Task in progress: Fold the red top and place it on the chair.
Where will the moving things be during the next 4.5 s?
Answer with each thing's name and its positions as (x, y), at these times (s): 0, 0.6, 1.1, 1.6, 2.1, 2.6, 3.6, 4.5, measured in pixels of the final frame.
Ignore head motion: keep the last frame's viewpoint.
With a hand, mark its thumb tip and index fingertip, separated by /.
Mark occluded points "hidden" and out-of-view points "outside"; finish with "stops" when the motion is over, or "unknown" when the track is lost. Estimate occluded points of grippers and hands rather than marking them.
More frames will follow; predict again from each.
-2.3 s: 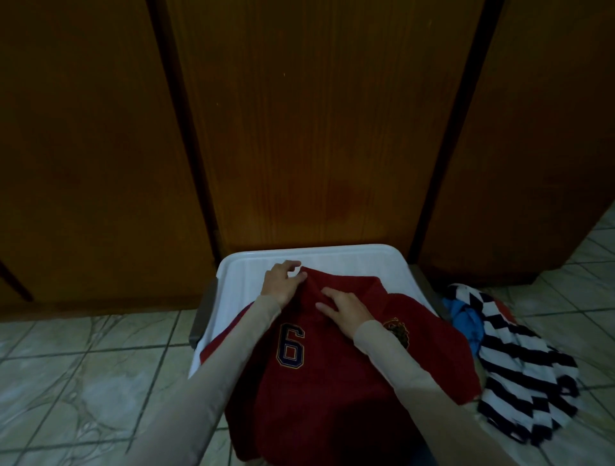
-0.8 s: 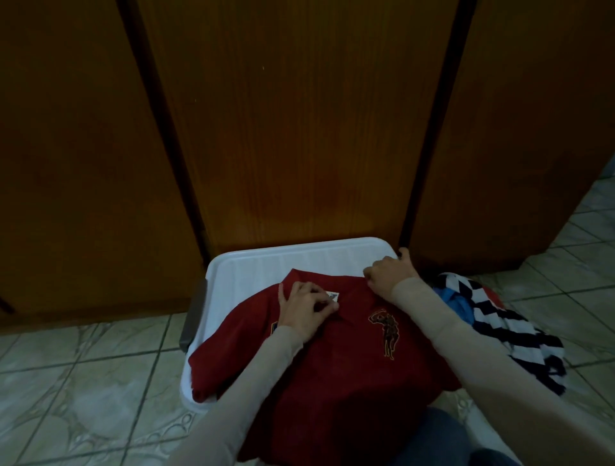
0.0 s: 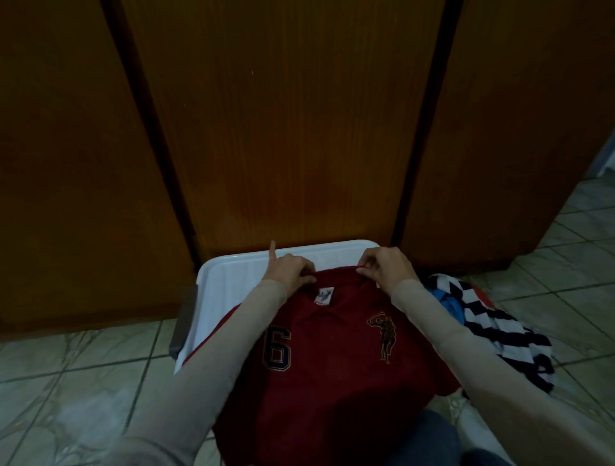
red polo shirt: (329, 365) (324, 367) (319, 363) (317, 337) (318, 336) (330, 328) (331, 340) (333, 331)
left hand: (316, 271)/(314, 272) (275, 284)/(276, 279) (296, 310)/(287, 284) (288, 281)/(281, 258) (283, 276)/(280, 258) (222, 305)/(212, 291) (213, 346)/(219, 339) (285, 170)/(289, 167)
right hand: (357, 269)/(359, 267) (363, 286)/(359, 272) (341, 303)/(351, 277) (333, 274)/(340, 251) (334, 288)/(341, 268) (280, 325)/(275, 306) (192, 397)/(220, 378) (339, 233)/(350, 230)

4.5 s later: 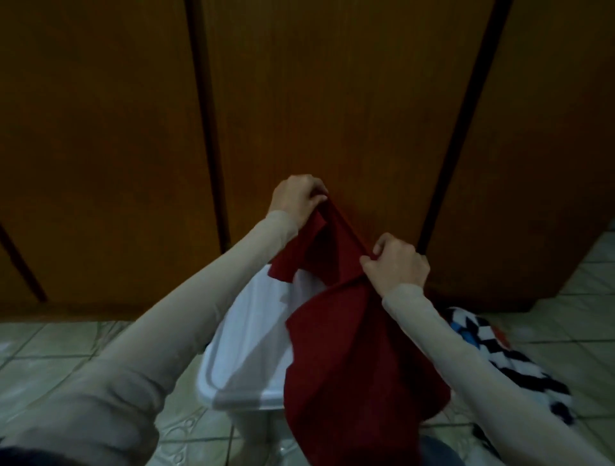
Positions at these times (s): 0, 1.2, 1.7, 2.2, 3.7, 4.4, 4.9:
red polo shirt: (351, 341) (340, 189) (321, 227) (343, 326) (318, 341) (320, 357) (320, 357)
left hand: (322, 191)/(325, 189) (295, 51)/(294, 57) unknown
right hand: (365, 251)/(375, 249) (492, 135)/(498, 129) (551, 40)/(558, 43) (429, 233)/(432, 235) (375, 286)/(379, 268) (296, 317)/(285, 304) (304, 315)/(306, 291)

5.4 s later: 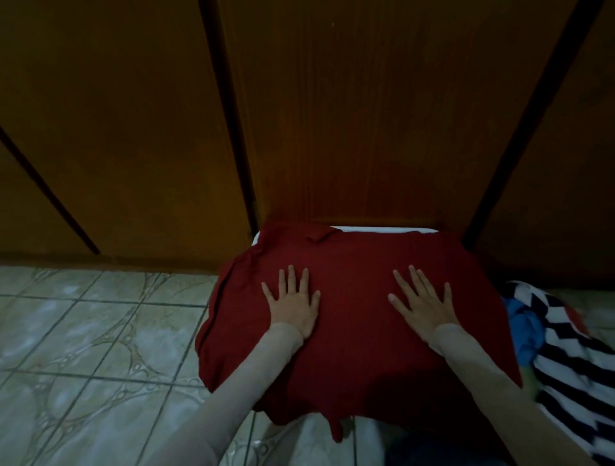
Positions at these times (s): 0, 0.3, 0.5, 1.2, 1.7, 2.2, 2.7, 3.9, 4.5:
red polo shirt: (351, 327) (351, 327) (351, 327) (351, 327) (350, 326) (358, 333) (345, 335) (329, 324) (336, 326)
left hand: (315, 287)/(304, 264) (311, 290)/(305, 266) (312, 287)/(305, 263) (350, 253)/(349, 225) (346, 262)/(338, 246) (332, 266)/(335, 255) (344, 277)/(357, 261) (425, 298)/(432, 289) (453, 303)/(473, 271)
right hand: (390, 294)/(395, 267) (415, 298)/(416, 271) (414, 298)/(415, 271) (416, 257)/(411, 227) (412, 261)/(411, 232) (454, 259)/(445, 241) (478, 277)/(476, 264) (505, 282)/(510, 283) (490, 282)/(497, 286)

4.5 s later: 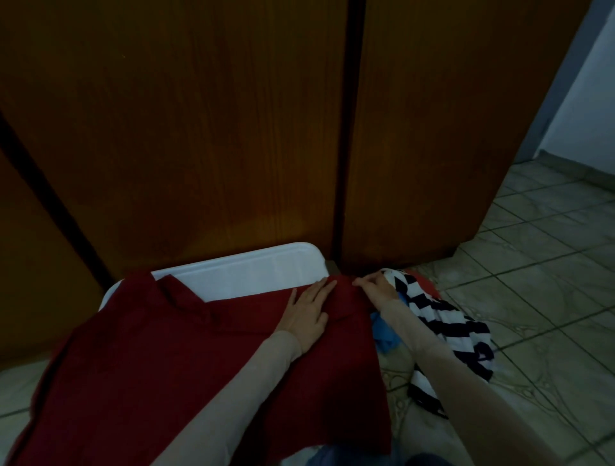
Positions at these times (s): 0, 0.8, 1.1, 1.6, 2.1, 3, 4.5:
red polo shirt: (221, 370) (219, 372) (217, 370) (219, 369) (230, 376) (225, 375) (229, 384)
left hand: (323, 309)/(334, 274) (320, 308)/(331, 274) (321, 307)/(332, 273) (320, 304)/(327, 274) (193, 302)/(200, 282) (78, 301)/(126, 313) (108, 355)/(132, 343)
right hand: (352, 279)/(359, 281) (357, 277)/(357, 280) (379, 286)/(376, 271) (376, 300)/(370, 293) (273, 309)/(269, 301) (179, 348)/(168, 328) (177, 379)/(181, 367)

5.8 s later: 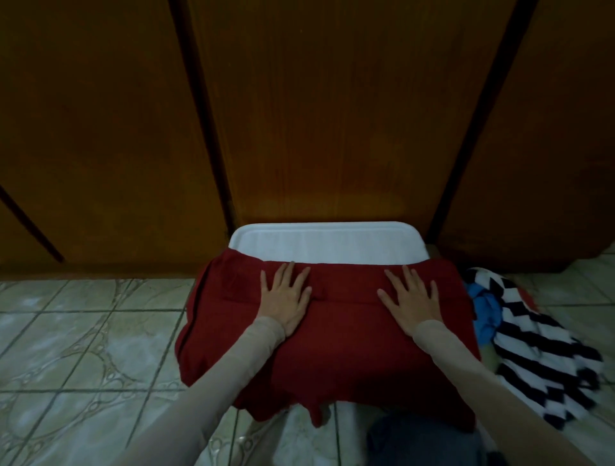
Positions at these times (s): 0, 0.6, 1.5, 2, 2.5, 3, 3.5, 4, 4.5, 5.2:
red polo shirt: (332, 331) (331, 316) (326, 298) (323, 296) (323, 296) (324, 280) (325, 272) (329, 265) (324, 271) (341, 266)
left hand: (309, 285)/(307, 263) (314, 270)/(307, 247) (312, 248)/(301, 227) (348, 296)/(350, 285) (362, 370)/(361, 322) (322, 319)/(336, 311) (308, 261)/(314, 261) (328, 265)/(321, 262) (406, 252)/(396, 248) (435, 240)/(427, 241)
right hand: (379, 288)/(387, 266) (374, 274)/(382, 250) (374, 261)/(377, 240) (385, 333)/(372, 291) (412, 369)/(385, 316) (430, 309)/(429, 308) (462, 261)/(455, 259) (448, 252)/(463, 250) (452, 249)/(462, 244) (492, 243)/(497, 246)

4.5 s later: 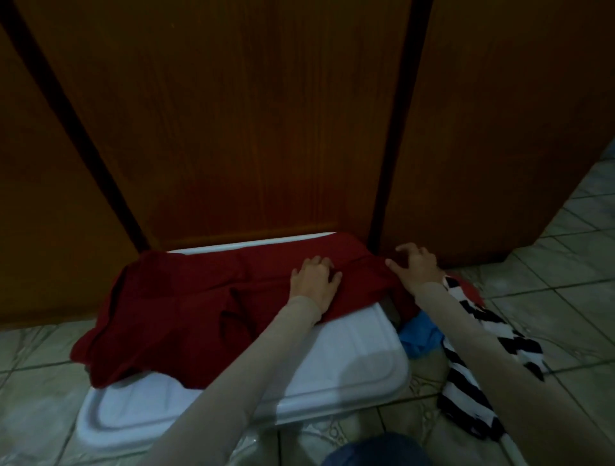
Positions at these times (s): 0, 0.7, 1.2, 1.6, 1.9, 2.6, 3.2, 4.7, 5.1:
red polo shirt: (245, 303) (260, 296) (255, 293) (240, 297) (240, 297) (243, 290) (239, 288) (246, 290) (246, 290)
left hand: (338, 268)/(330, 264) (368, 251)/(362, 252) (349, 256)/(346, 240) (263, 263)/(268, 253) (185, 347)/(186, 316) (151, 290)/(143, 290) (136, 288)/(129, 277) (237, 307)/(235, 274) (267, 318)/(259, 274)
right hand: (386, 259)/(397, 251) (425, 249)/(433, 250) (388, 270)/(384, 268) (311, 303)/(288, 274) (258, 323)/(221, 302) (207, 270)/(219, 254) (239, 309)/(235, 305) (302, 306)/(310, 274) (352, 282)/(363, 256)

